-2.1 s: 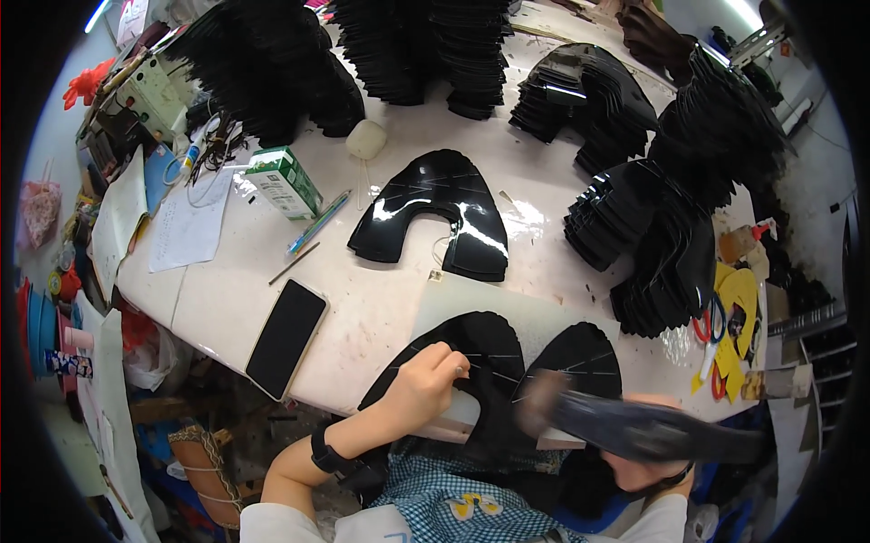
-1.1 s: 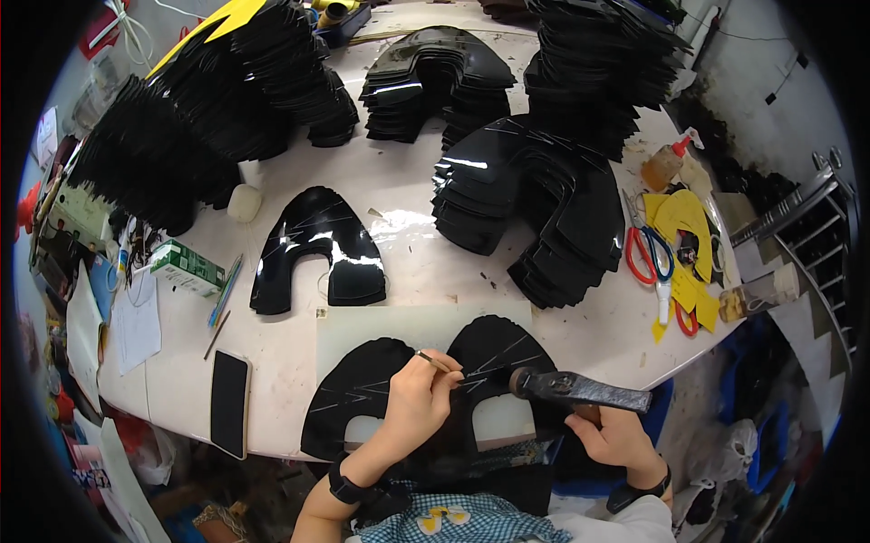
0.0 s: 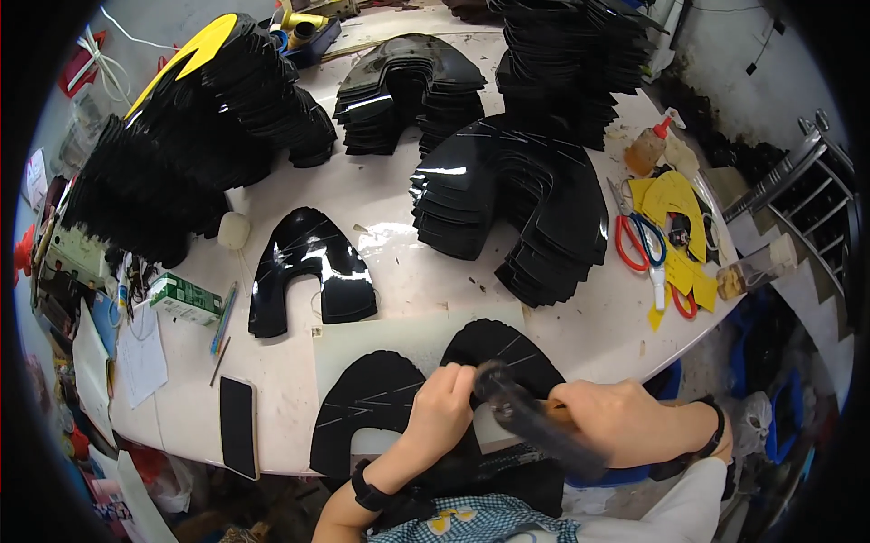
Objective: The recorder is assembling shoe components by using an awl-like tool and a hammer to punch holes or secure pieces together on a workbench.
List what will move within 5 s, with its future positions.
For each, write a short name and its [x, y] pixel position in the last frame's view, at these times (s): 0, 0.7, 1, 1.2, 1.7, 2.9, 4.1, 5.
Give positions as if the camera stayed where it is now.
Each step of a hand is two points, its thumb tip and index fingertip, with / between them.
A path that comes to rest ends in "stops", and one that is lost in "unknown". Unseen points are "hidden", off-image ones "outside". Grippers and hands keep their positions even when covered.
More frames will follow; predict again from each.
hammer with wooden handle: [540, 418] [587, 391] [578, 397] [694, 449] [630, 340] [615, 350] stops
thin metal punch: hidden [455, 372] [485, 390] [496, 395] [494, 392] [386, 440] [334, 414] [242, 388]
glossy black U-shaped shoe upper: [374, 387] [374, 387] [374, 387] [374, 387] [374, 387] [374, 387] [408, 383] hidden
glossy black U-shaped shoe upper: [495, 348] [495, 348] [495, 348] [495, 348] [495, 348] [495, 348] [543, 465] hidden
left hand: [465, 391]/[471, 382] [469, 379]/[473, 379] [475, 387]/[483, 382] [483, 399]/[490, 390] [479, 395]/[489, 389] [385, 450]/[395, 449] [360, 426]/[379, 410] [266, 389]/[272, 387]
right hand: [557, 441]/[550, 401] [579, 420]/[576, 393] [576, 425]/[574, 400] [609, 463]/[604, 441] [621, 365]/[625, 347] [547, 361]/[558, 336] [562, 387]/[565, 379] [435, 432]/[420, 386]

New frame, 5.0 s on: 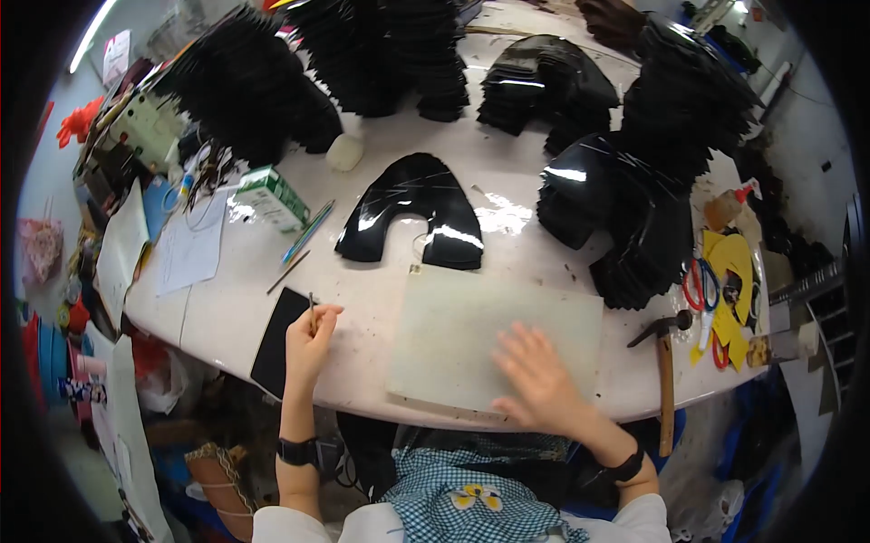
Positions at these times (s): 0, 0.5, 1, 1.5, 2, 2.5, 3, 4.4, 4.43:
thin metal punch: [311, 304] [343, 309] [363, 335] [375, 279] [391, 183] [405, 184] [411, 188] [397, 176] [396, 176]
glossy black U-shaped shoe upper: [415, 185] [415, 185] [415, 185] [415, 185] [425, 189] [426, 188] [425, 199] [519, 408] [520, 408]
left hand: [338, 312]/[343, 313] [353, 316]/[350, 320] [359, 333]/[359, 328] [382, 290]/[375, 289] [402, 197]/[388, 187] [400, 196]/[390, 186] [401, 194]/[391, 198] [393, 197]/[387, 179] [392, 199]/[388, 180]
right hand: [502, 397]/[508, 348] [464, 446]/[459, 434] [459, 444]/[458, 434] [464, 445]/[463, 437] [479, 452]/[475, 443] [485, 328]/[478, 311] [457, 204]/[460, 178] [591, 382]/[582, 382] [592, 384]/[583, 384]

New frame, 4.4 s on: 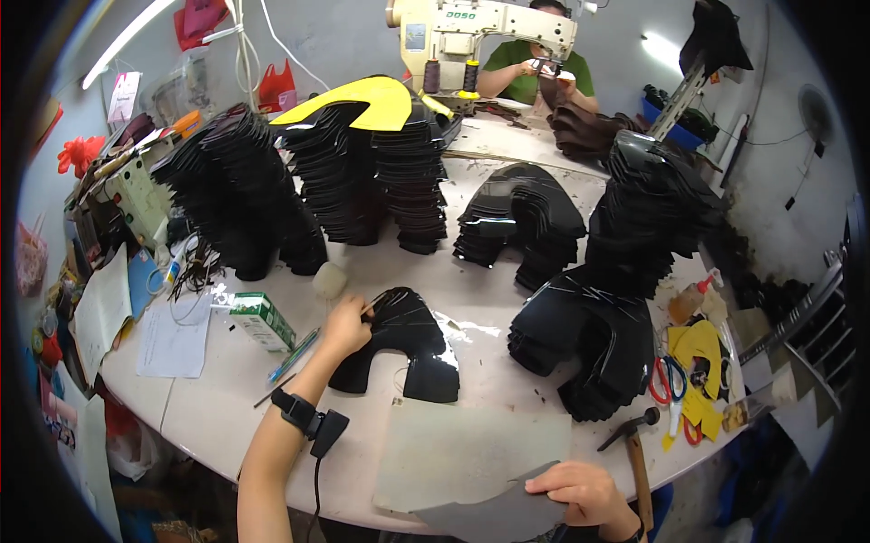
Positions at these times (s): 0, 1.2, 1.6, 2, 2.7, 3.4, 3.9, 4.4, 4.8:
thin metal punch: [372, 303] [385, 446] [393, 386] [379, 364] [368, 350] [359, 339] [431, 536] [364, 452] [366, 438]
glossy black U-shaped shoe upper: [496, 514] [537, 533] [530, 526] [426, 422] [395, 437] [391, 440] outside outside [538, 448]
glossy black U-shaped shoe upper: [400, 319] [398, 439] [412, 383] [399, 364] [393, 333] [371, 408] [479, 542] [427, 481] [429, 457]
left hand: [369, 324]/[364, 306] [353, 458]/[392, 442] [364, 397]/[396, 381] [366, 377]/[385, 361] [359, 343]/[360, 332] [360, 347]/[361, 342] outside/[446, 521] [366, 470]/[366, 469] [370, 443]/[370, 438]
right hand: [560, 489]/[550, 492] [595, 511]/[589, 511] [560, 501]/[561, 499] [433, 403]/[432, 393] [415, 418]/[417, 409] [403, 445]/[399, 439] outside outside/[589, 538] [548, 444]/[555, 426]

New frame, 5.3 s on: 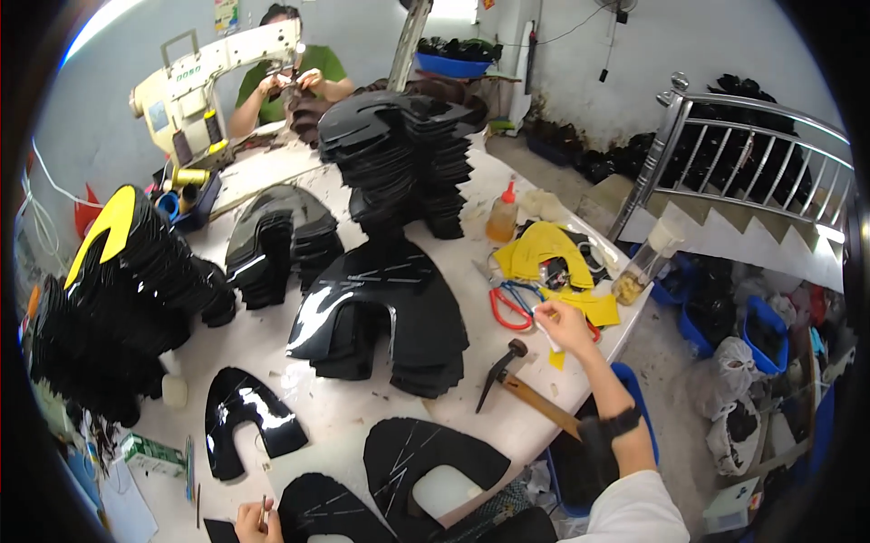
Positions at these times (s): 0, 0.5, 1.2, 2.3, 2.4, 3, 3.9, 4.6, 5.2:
thin metal punch: [264, 510] hidden hidden hidden hidden hidden hidden [315, 384] [275, 386]
yellow U-shaped template: [544, 244] [539, 235] [519, 237] [491, 263] stops
narrow black leather strip: hidden hidden [590, 208] [590, 208] [590, 208] [568, 212] [584, 157] [359, 422] [351, 410]
left hand: [271, 511]/[267, 507] [265, 511]/[263, 506] [264, 500]/[263, 502] [263, 498]/[261, 495] [263, 498]/[261, 495] [270, 489]/[269, 479] [278, 506]/[277, 501] [331, 394]/[344, 390] [300, 395]/[295, 385]
right hand: [536, 315]/[538, 312] [571, 260]/[581, 260] [543, 267]/[549, 270] [550, 252]/[557, 251] [547, 254]/[558, 253] [566, 249]/[563, 249] [578, 163]/[575, 171] [433, 409]/[420, 396] [430, 424]/[413, 414]

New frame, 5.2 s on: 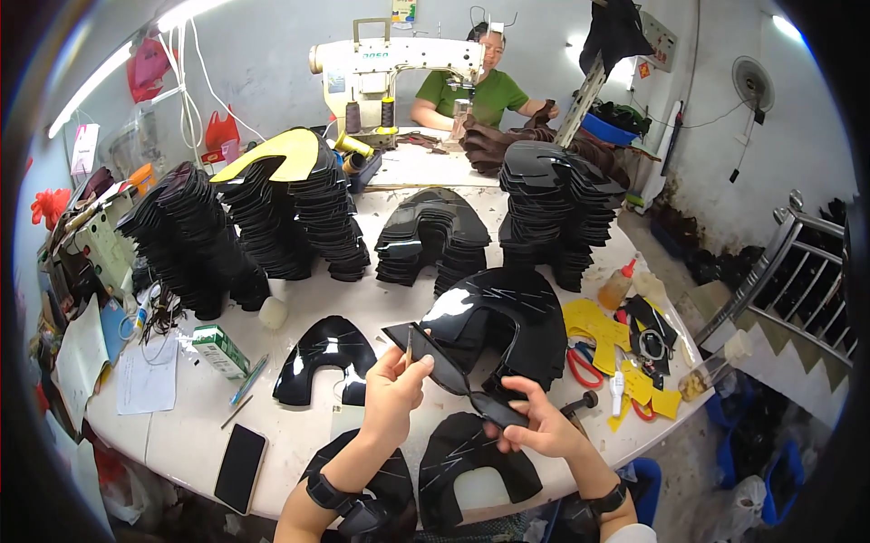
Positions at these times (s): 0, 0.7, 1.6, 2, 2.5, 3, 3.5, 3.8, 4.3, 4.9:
hammer with wooden handle: [580, 410] [580, 410] [580, 410] [580, 410] [580, 424] [622, 418] [411, 492] [405, 486] [384, 471] [410, 456]
thin metal punch: [409, 346] hidden [365, 489] [333, 476] [299, 475] [316, 453] [325, 454] [326, 453] [348, 461] [326, 454]
narrow black leather strip: [465, 387] [483, 414] [637, 318] stops
left hand: [428, 361]/[426, 352] [450, 411]/[472, 388] [366, 495]/[367, 483] [337, 483]/[337, 475] [305, 478]/[314, 482] [322, 449]/[332, 452] [336, 460]/[336, 455] [336, 459]/[337, 455] [343, 464]/[343, 459] [336, 460]/[339, 458]
right hand: [510, 425]/[501, 412] [515, 412]/[506, 419] [641, 396]/[647, 383] [524, 452]/[527, 442] [577, 428]/[590, 414] [608, 433]/[610, 429] [440, 509]/[424, 486] [434, 507]/[419, 482] [419, 493]/[408, 477] [428, 483]/[418, 461]

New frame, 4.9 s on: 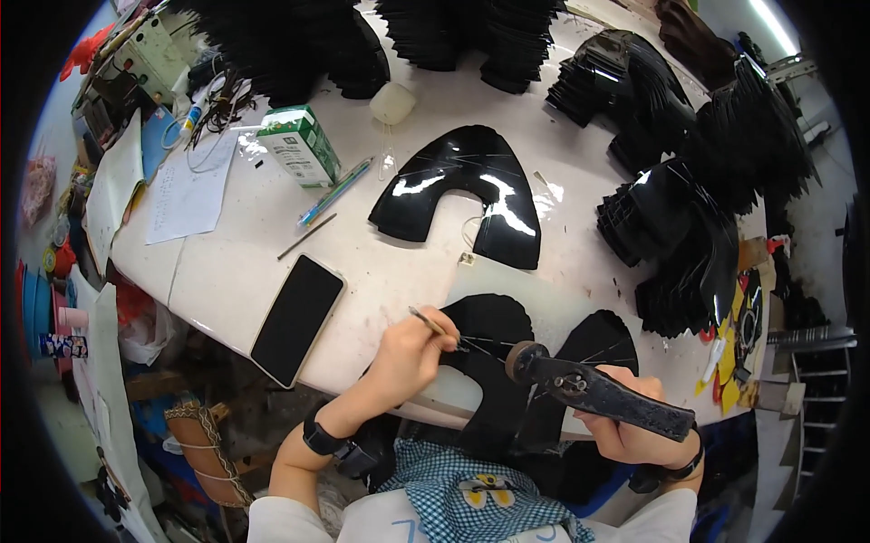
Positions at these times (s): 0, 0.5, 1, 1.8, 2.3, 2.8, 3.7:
hammer with wooden handle: [598, 391] [582, 400] [543, 407] [645, 413] [720, 469] [680, 419] [666, 429]
thin metal punch: [430, 323] [448, 338] [497, 342] [565, 344] [584, 377] [573, 352] hidden
left hand: [441, 334]/[448, 333] [454, 349]/[460, 344] [458, 367]/[471, 360] [564, 355]/[573, 354] [562, 371]/[579, 368] [566, 357]/[579, 359] [579, 381]/[595, 373]
right hand: [573, 414]/[580, 385] [572, 422]/[572, 396] [557, 430]/[557, 403] [629, 430]/[637, 409] [668, 471]/[673, 452] [652, 439]/[667, 413] [661, 455]/[668, 431]

